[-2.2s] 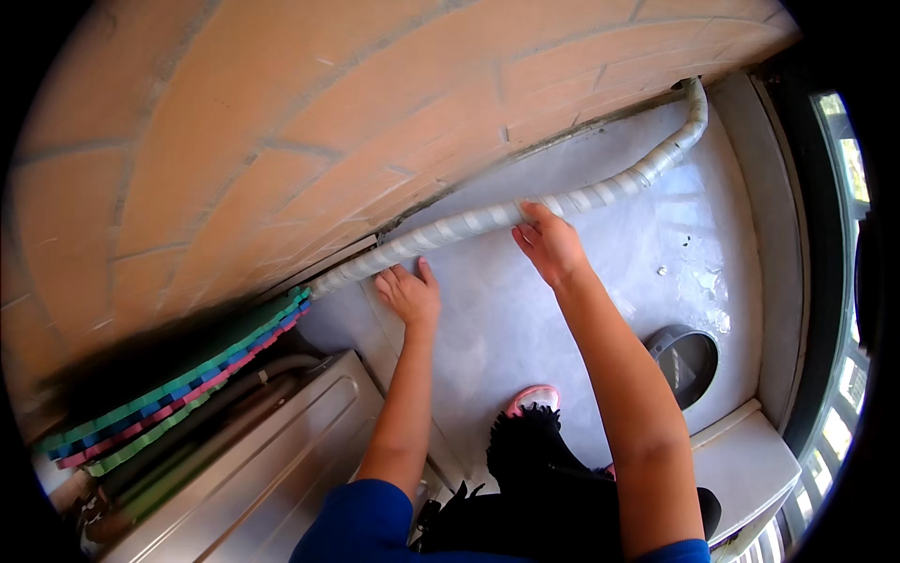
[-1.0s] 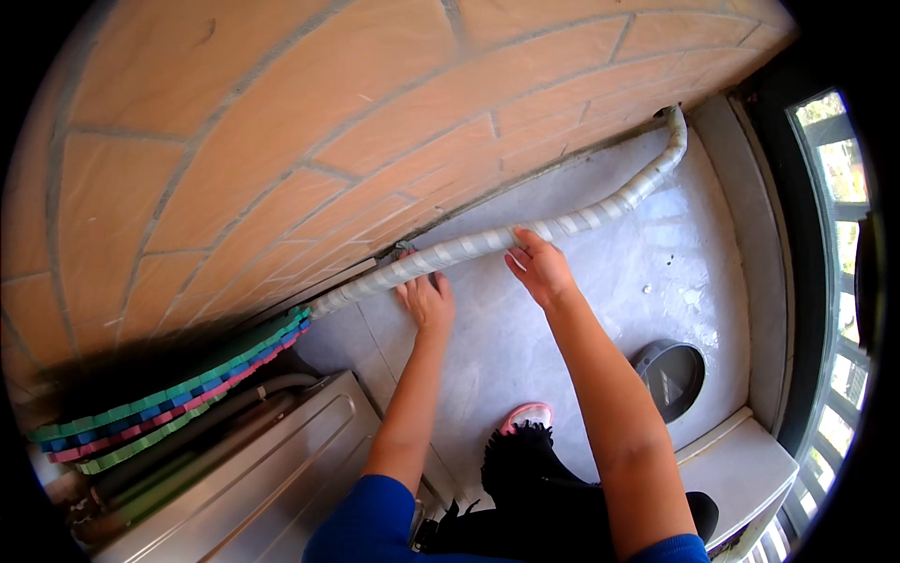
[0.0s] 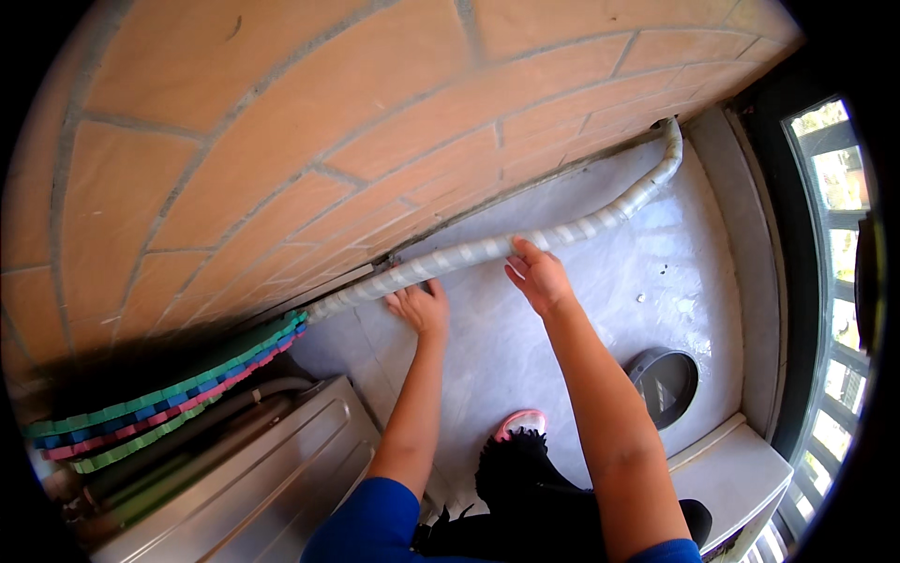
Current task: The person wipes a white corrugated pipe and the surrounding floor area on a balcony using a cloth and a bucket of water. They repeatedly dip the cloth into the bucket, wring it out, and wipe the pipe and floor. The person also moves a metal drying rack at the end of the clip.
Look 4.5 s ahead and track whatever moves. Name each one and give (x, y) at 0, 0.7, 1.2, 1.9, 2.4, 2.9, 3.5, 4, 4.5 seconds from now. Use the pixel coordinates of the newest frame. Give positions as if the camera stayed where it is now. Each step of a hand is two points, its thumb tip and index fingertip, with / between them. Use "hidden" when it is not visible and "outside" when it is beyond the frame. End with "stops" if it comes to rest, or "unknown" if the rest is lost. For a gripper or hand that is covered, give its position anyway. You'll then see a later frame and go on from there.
small grey-green cloth: (395, 262) (384, 264) (385, 265) (395, 258) (406, 251) (439, 236) (454, 234) (471, 226) (549, 291)
white corrugated pipe: (488, 249) (488, 248) (491, 250) (489, 250) (489, 249) (488, 247) (490, 248) (519, 239) (519, 239)
left hand: (428, 273)/(395, 266) (411, 272)/(389, 261) (404, 278)/(380, 268) (435, 271)/(406, 260) (438, 256)/(409, 249) (457, 259)/(445, 236) (467, 244)/(450, 229) (496, 245)/(484, 222) (548, 303)/(550, 283)
right hand: (519, 239)/(514, 242) (518, 237)/(513, 242) (520, 239)/(518, 245) (517, 239)/(514, 246) (517, 240)/(516, 246) (518, 237)/(517, 243) (517, 239)/(514, 244) (587, 307)/(579, 302) (622, 344)/(617, 335)

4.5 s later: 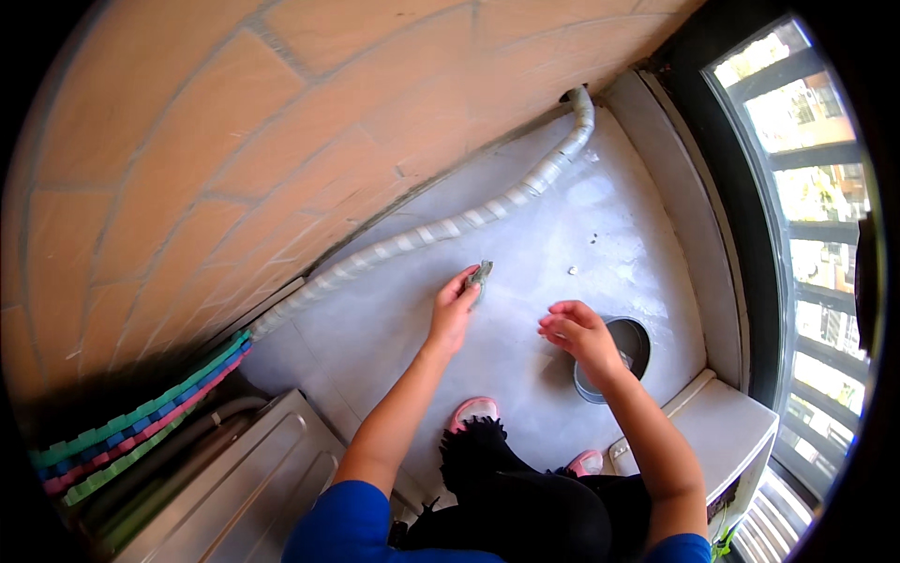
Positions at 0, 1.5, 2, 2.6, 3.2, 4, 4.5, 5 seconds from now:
small grey-green cloth: (480, 277) (361, 274) (359, 290) (326, 270) (325, 267) (349, 302) (333, 306) (332, 307)
white corrugated pipe: (443, 229) (443, 229) (443, 229) (443, 229) (415, 240) stops
left hand: (479, 289)/(480, 269) (362, 287)/(348, 281) (362, 303)/(344, 295) (374, 285)/(339, 275) (369, 284)/(340, 266) (357, 300)/(345, 291) (336, 315)/(330, 308) (275, 313)/(285, 305)
right hand: (557, 318)/(551, 311) (504, 311)/(493, 303) (508, 334)/(497, 331) (472, 267)/(473, 259) (437, 228)/(443, 232) (440, 228)/(445, 234) (439, 228)/(443, 233) (439, 230)/(438, 233)

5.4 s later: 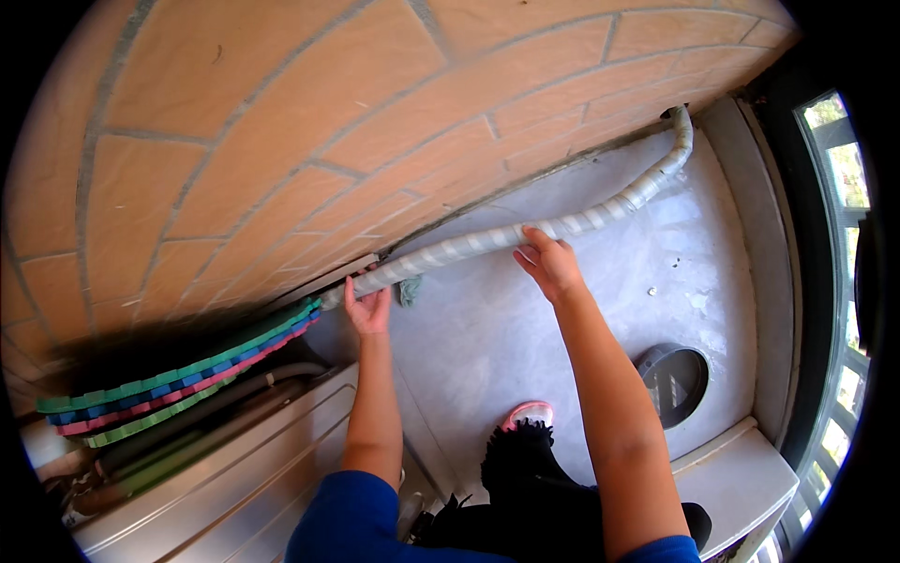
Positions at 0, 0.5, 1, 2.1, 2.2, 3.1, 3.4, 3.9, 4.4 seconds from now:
white corrugated pipe: (502, 236) (506, 236) (510, 235) (522, 231) stops
long flat white strip: (328, 277) (328, 277) (330, 283) (324, 284) (321, 285) (297, 299) (279, 301) (287, 303) (343, 325)
left hand: (341, 278)/(356, 266) (338, 274)/(351, 259) (349, 260)/(361, 255) (353, 255)/(364, 251) (350, 257)/(360, 258) (317, 280)/(321, 279) (296, 276)/(305, 276) (308, 282)/(311, 278) (406, 299)/(389, 291)
right hand: (528, 229)/(527, 231) (536, 239)/(534, 239) (617, 350)/(614, 346) unknown

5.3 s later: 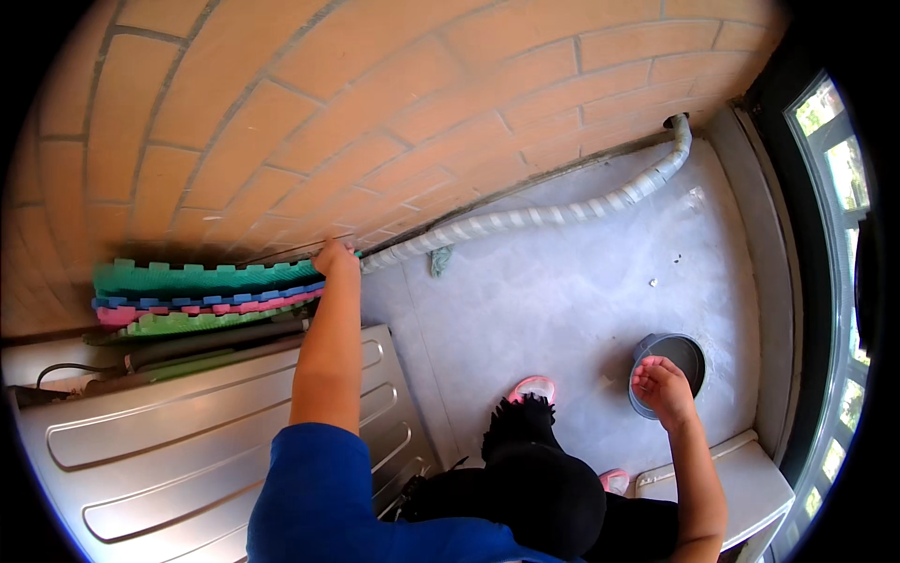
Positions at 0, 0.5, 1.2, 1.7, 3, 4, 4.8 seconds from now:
small grey-green cloth: (440, 259) (440, 259) (440, 259) (440, 251) (408, 245) (418, 241) (488, 210)
white corrugated pipe: (533, 217) (533, 217) (533, 217) (533, 217) (506, 222) (500, 222) (496, 219)
long flat white strip: (288, 255) (300, 268) (331, 258) stops
left hand: (329, 236)/(316, 248) (349, 250)/(324, 240) (393, 258)/(398, 237) (453, 275)/(447, 252) (441, 245)/(409, 242) (443, 250)/(418, 240) (525, 234)/(508, 215)
right hand: (650, 366)/(649, 363) (651, 362)/(649, 359) (658, 368)/(656, 364) (531, 225)/(530, 227) (528, 218)/(527, 222) stops

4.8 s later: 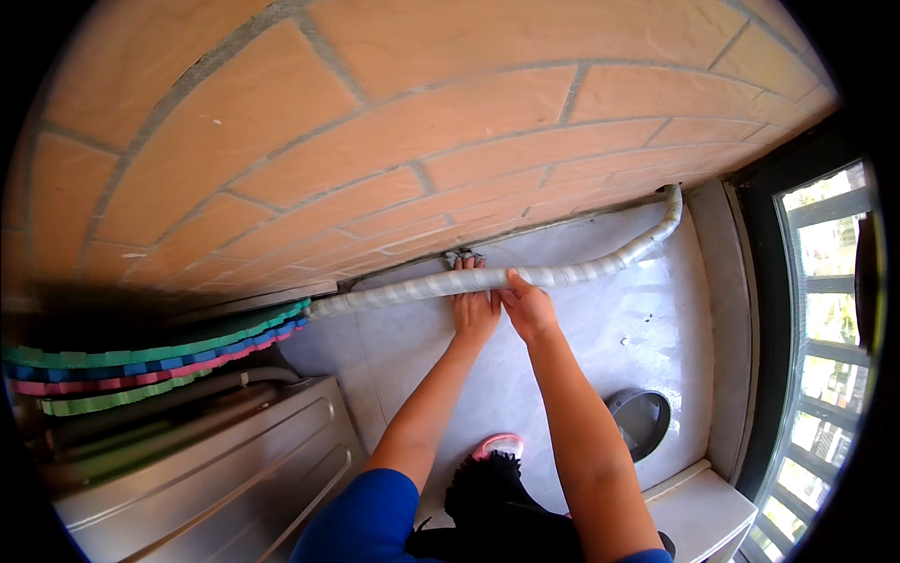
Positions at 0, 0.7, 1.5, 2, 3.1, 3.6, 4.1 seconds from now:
small grey-green cloth: (463, 258) (365, 283) (357, 286) (359, 285) (438, 261) (481, 249) (522, 248)
white corrugated pipe: (488, 279) (486, 279) (486, 280) (487, 280) (516, 273) stops
left hand: (498, 286)/(481, 263) (401, 296)/(377, 283) (395, 308)/(363, 293) (402, 302)/(371, 289) (472, 276)/(442, 261) (515, 268)/(497, 247) (559, 282)/(539, 249)
right hand: (514, 270)/(504, 271) (514, 271)/(505, 272) (514, 271)/(505, 272) (516, 271)/(506, 272) (528, 282)/(518, 282) (676, 402)/(668, 396) (706, 457)/(702, 452)

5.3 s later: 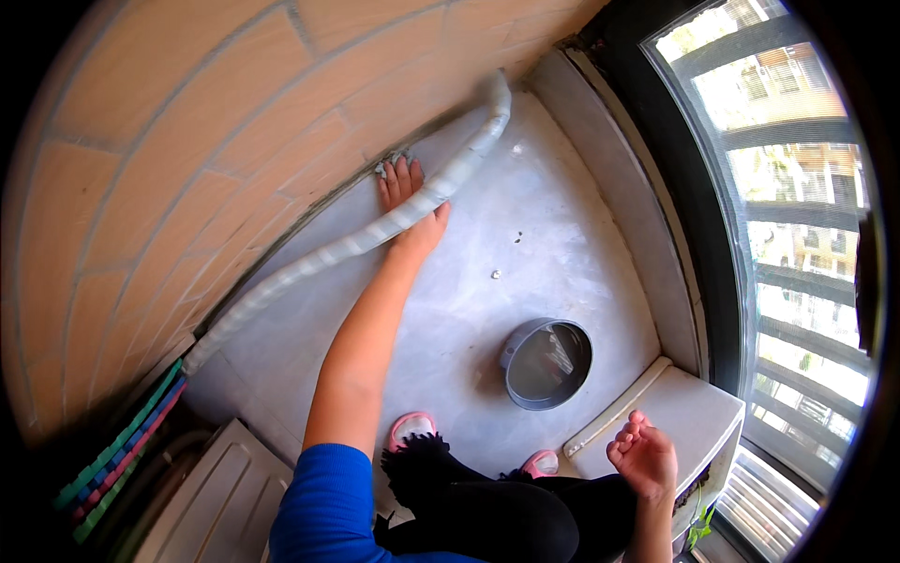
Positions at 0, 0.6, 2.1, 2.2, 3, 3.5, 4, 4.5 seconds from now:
small grey-green cloth: (392, 162) (418, 150) (303, 237) (309, 229) (421, 259) (536, 331) (553, 350) (519, 350)
left hand: (442, 195)/(414, 163) (467, 179)/(443, 149) (358, 253)/(320, 232) (363, 247)/(325, 225) (422, 274)/(429, 266) (520, 339)/(527, 324) (535, 354)/(539, 345) (513, 350)/(513, 337)
right hand: (644, 424)/(639, 416) (651, 426)/(644, 418) (640, 416)/(634, 411) (640, 414)/(633, 409) (645, 416)/(640, 409) (633, 416)/(627, 409) (570, 359)/(563, 352) (533, 369)/(534, 341)

